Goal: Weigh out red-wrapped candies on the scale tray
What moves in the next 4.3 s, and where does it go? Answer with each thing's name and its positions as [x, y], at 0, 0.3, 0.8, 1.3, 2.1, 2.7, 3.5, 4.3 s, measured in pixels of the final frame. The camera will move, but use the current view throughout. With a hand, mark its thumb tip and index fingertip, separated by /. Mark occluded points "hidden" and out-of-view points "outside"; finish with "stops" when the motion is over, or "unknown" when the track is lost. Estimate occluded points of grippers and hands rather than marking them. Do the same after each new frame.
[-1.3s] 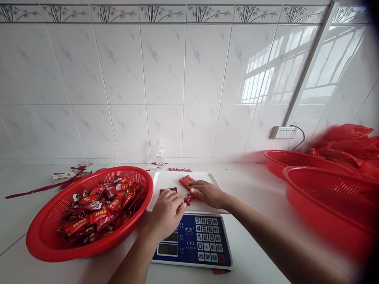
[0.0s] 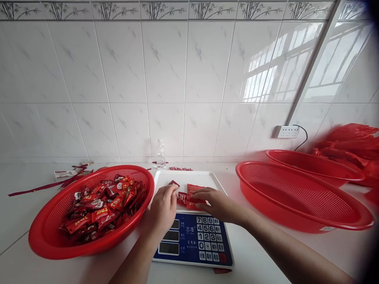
large flat red candy packet: [195, 195] [198, 196] [198, 196] [198, 196] [198, 196] [198, 196] [198, 196] [190, 203]
red candy packet with white logo: [174, 185] [173, 187] [191, 179] [195, 177] stops
small orange-red candy: [177, 198] [176, 198] [173, 199] [170, 196] [175, 187] [179, 180] stops
small dark red candy: [182, 198] [182, 198] [182, 199] hidden hidden hidden [180, 188] [181, 185]
left hand: [173, 192]/[179, 188] [171, 191]/[172, 181] [165, 192]/[167, 180] [161, 196]/[164, 182] [163, 195]/[165, 181] [166, 195]/[168, 181] [168, 194]/[168, 182] [169, 194]/[171, 183]
right hand: [196, 205]/[187, 201] [175, 207]/[164, 198] [187, 184]/[183, 182] [171, 201]/[167, 201] [165, 199]/[159, 194] [180, 199]/[180, 204] [181, 189]/[176, 187] [198, 207]/[190, 207]

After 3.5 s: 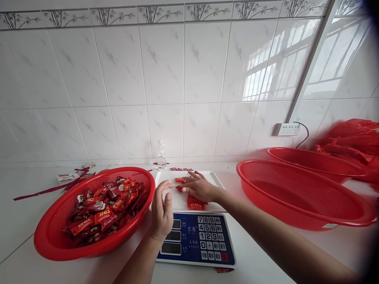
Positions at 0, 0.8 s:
right hand: [181, 189]/[176, 187] [198, 207]/[191, 207]

